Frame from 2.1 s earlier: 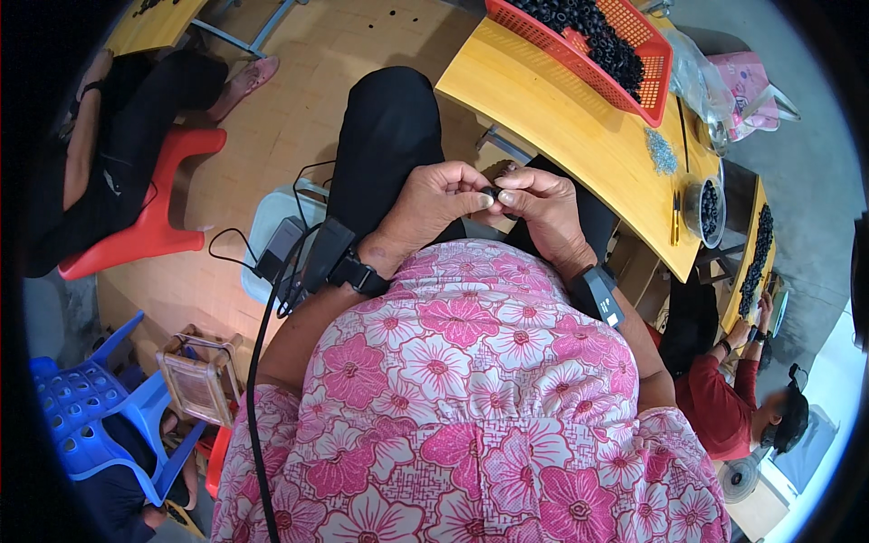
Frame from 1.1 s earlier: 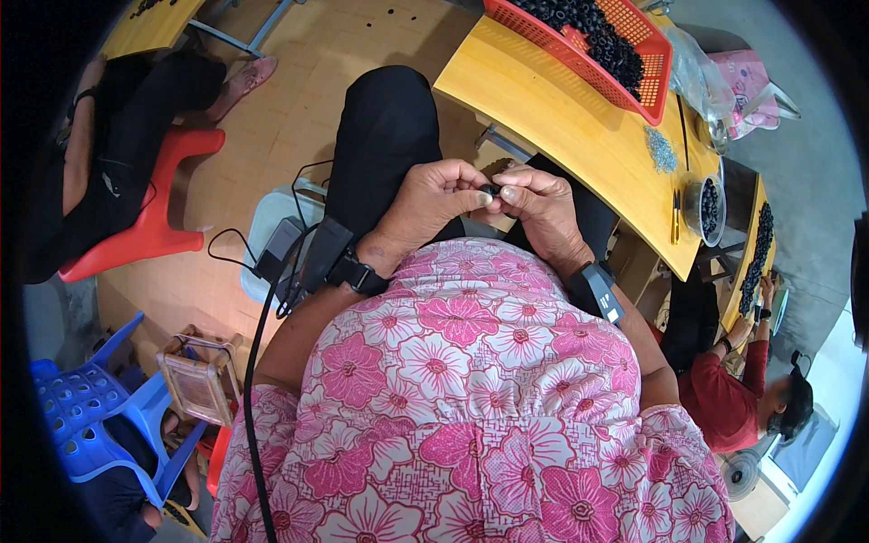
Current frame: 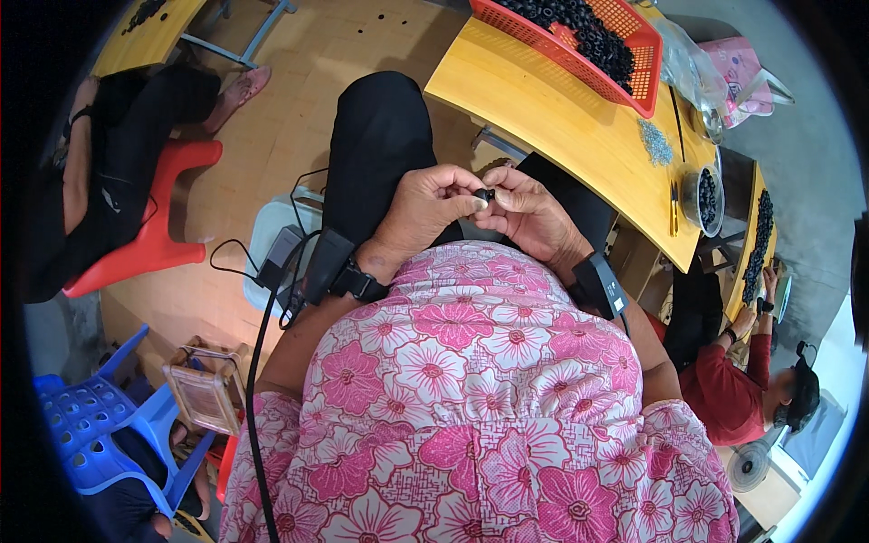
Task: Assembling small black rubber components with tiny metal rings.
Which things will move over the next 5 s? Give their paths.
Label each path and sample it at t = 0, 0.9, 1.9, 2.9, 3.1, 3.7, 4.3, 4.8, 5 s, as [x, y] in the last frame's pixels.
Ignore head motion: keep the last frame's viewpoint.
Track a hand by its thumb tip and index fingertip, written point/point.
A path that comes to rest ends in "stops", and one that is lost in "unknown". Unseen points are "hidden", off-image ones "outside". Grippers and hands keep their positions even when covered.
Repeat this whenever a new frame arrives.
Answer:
left hand: [480, 206]/[481, 193] [479, 198]/[479, 189] [480, 197]/[479, 189] [477, 205]/[478, 192] [477, 203]/[478, 192] [483, 200]/[492, 173] [490, 201]/[494, 170] [485, 204]/[494, 172] [478, 196]/[484, 178]
right hand: [501, 189]/[488, 181] [500, 188]/[490, 179] [498, 185]/[484, 179] [500, 189]/[478, 201] [500, 188]/[479, 200] [496, 184]/[476, 190] [478, 199]/[473, 195] [502, 185]/[482, 184] [501, 183]/[481, 194]

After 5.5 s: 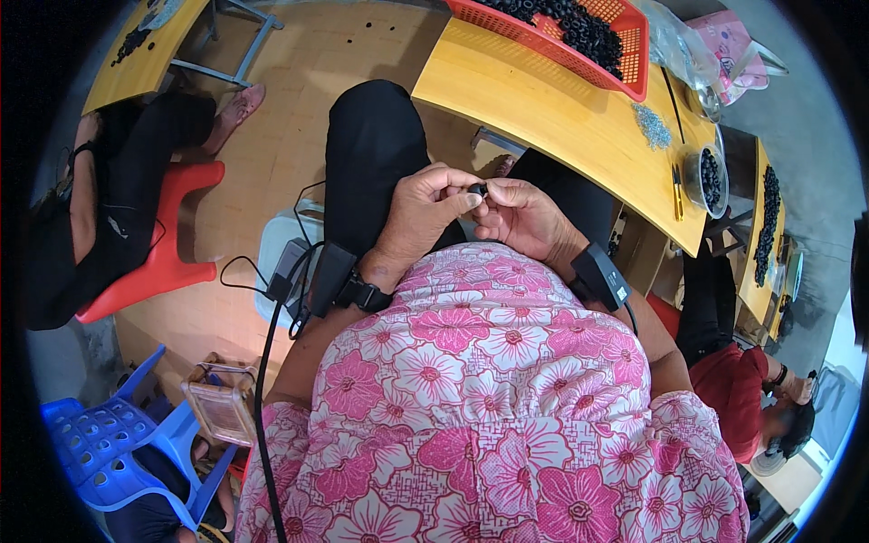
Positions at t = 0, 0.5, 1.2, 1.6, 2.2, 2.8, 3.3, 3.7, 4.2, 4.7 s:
small black rubber component: [477, 190] [477, 191] [473, 184] [473, 181] [473, 180] stops
left hand: [471, 197]/[476, 187] [475, 200]/[478, 187] [472, 191]/[474, 185] [470, 188]/[470, 185] stops
right hand: [495, 181]/[477, 197] [495, 179]/[475, 198] [487, 177]/[478, 179] [488, 180]/[477, 176] [486, 182]/[479, 174] [484, 180]/[476, 176] [481, 178]/[476, 175] [485, 176]/[478, 173] [481, 170]/[474, 169] [489, 168]/[478, 164]

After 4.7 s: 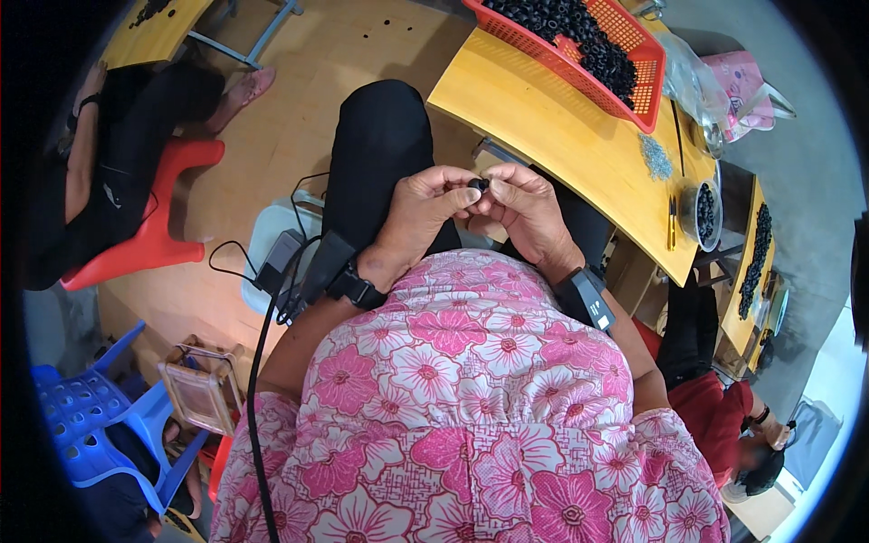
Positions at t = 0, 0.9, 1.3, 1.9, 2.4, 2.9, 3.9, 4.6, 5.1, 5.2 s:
left hand: [472, 193]/[477, 184] [479, 205]/[482, 193] [487, 208]/[491, 180] [485, 201]/[489, 182] [475, 199]/[478, 185] stops
right hand: [496, 181]/[485, 176] [503, 187]/[478, 202] [494, 192]/[475, 203] [480, 198]/[467, 202] [498, 183]/[481, 202] [486, 198]/[478, 189] [493, 193]/[482, 185] stops

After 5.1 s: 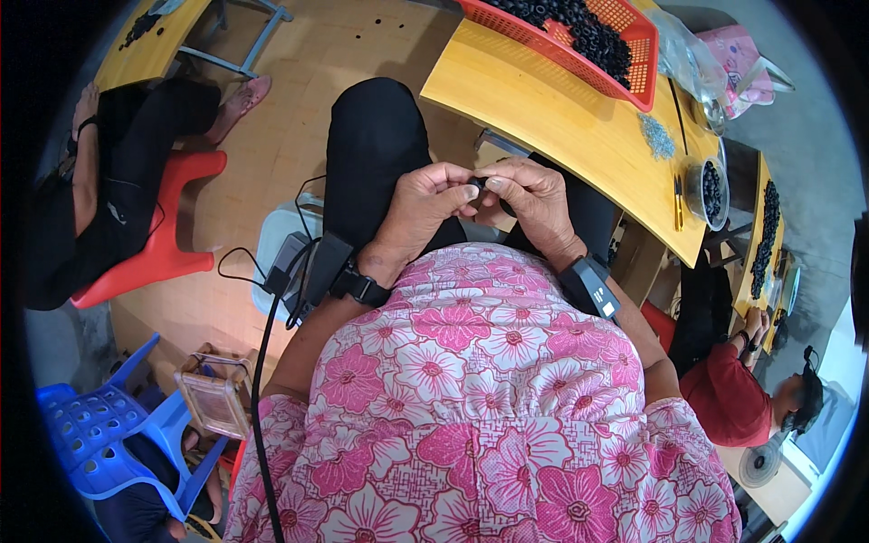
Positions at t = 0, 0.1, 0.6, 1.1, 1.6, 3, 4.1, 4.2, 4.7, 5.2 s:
left hand: [472, 189]/[476, 183] [472, 189]/[476, 183] [474, 193]/[478, 185] [475, 191]/[480, 180] [476, 193]/[480, 179] [483, 193]/[490, 171] [472, 191]/[477, 177] [473, 191]/[478, 177] [480, 191]/[486, 174] [478, 184]/[486, 171]
right hand: [493, 180]/[481, 175] [493, 179]/[481, 175] [492, 177]/[480, 174] [498, 177]/[480, 188] [504, 177]/[483, 200] [483, 186]/[467, 186] [497, 174]/[487, 201] [496, 175]/[486, 201] [479, 190]/[465, 194] [489, 171]/[474, 187]

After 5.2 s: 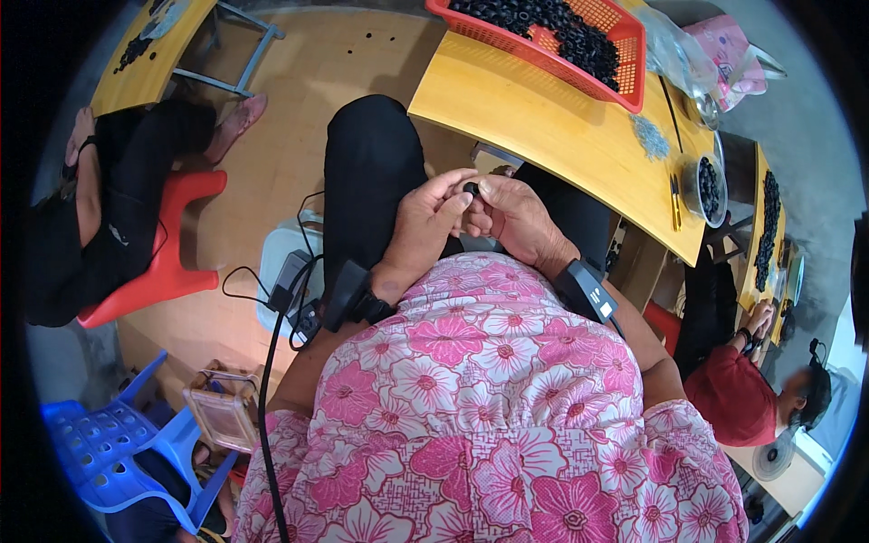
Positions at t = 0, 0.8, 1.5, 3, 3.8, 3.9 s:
left hand: [470, 196]/[477, 182] [466, 204]/[467, 200] [468, 211]/[470, 207] [468, 203]/[470, 196] [473, 208]/[478, 194] [473, 208]/[479, 194]
right hand: [479, 183]/[466, 200] [481, 199]/[471, 190] [482, 200]/[470, 196] [486, 195]/[476, 191] stops

